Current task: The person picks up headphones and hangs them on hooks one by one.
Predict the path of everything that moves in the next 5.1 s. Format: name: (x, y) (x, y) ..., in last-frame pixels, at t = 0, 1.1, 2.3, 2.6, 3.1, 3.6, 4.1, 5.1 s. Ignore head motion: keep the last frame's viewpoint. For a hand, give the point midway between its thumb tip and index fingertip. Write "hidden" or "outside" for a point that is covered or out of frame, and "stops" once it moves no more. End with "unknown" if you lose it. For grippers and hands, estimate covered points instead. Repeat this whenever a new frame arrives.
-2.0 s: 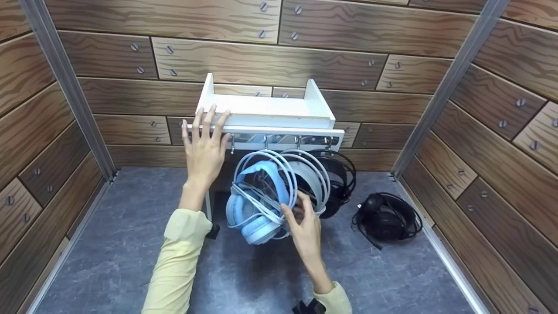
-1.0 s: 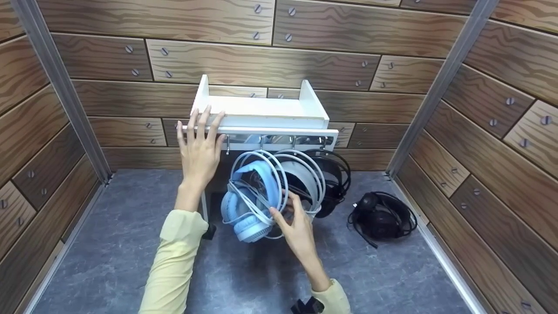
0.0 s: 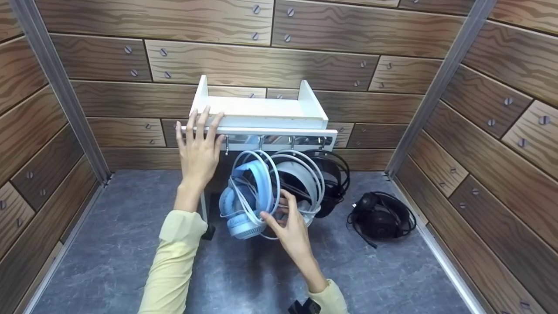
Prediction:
black headphones: (381, 217) (381, 217) (380, 215) (379, 217) (376, 220) (370, 225) (364, 231) (354, 243)
right hand: (280, 203) (375, 201) (380, 216) (379, 218) (376, 222) (371, 228) (367, 234) (359, 247)

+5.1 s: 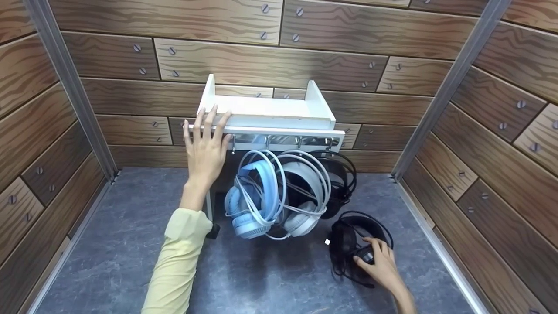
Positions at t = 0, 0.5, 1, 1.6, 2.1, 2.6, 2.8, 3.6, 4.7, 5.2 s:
black headphones: (359, 245) (359, 245) (359, 246) (360, 247) (360, 245) (358, 244) (360, 243) (372, 242) (366, 250) (344, 248)
right hand: (364, 249) (377, 239) unknown

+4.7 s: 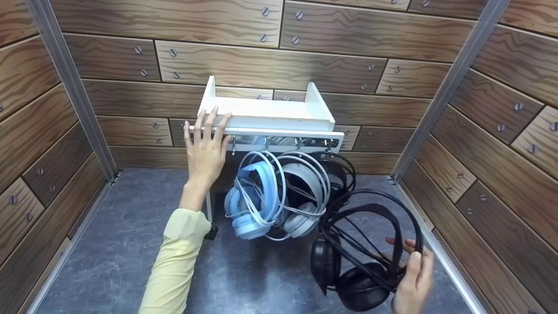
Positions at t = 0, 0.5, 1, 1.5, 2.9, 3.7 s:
black headphones: (365, 250) (343, 249) (306, 245) (270, 237) (230, 199) (217, 196)
left hand: (241, 131) (240, 130) (239, 131) (235, 131) (218, 142) (220, 146)
right hand: (414, 247) (391, 242) (358, 233) (323, 220) (269, 189) (257, 194)

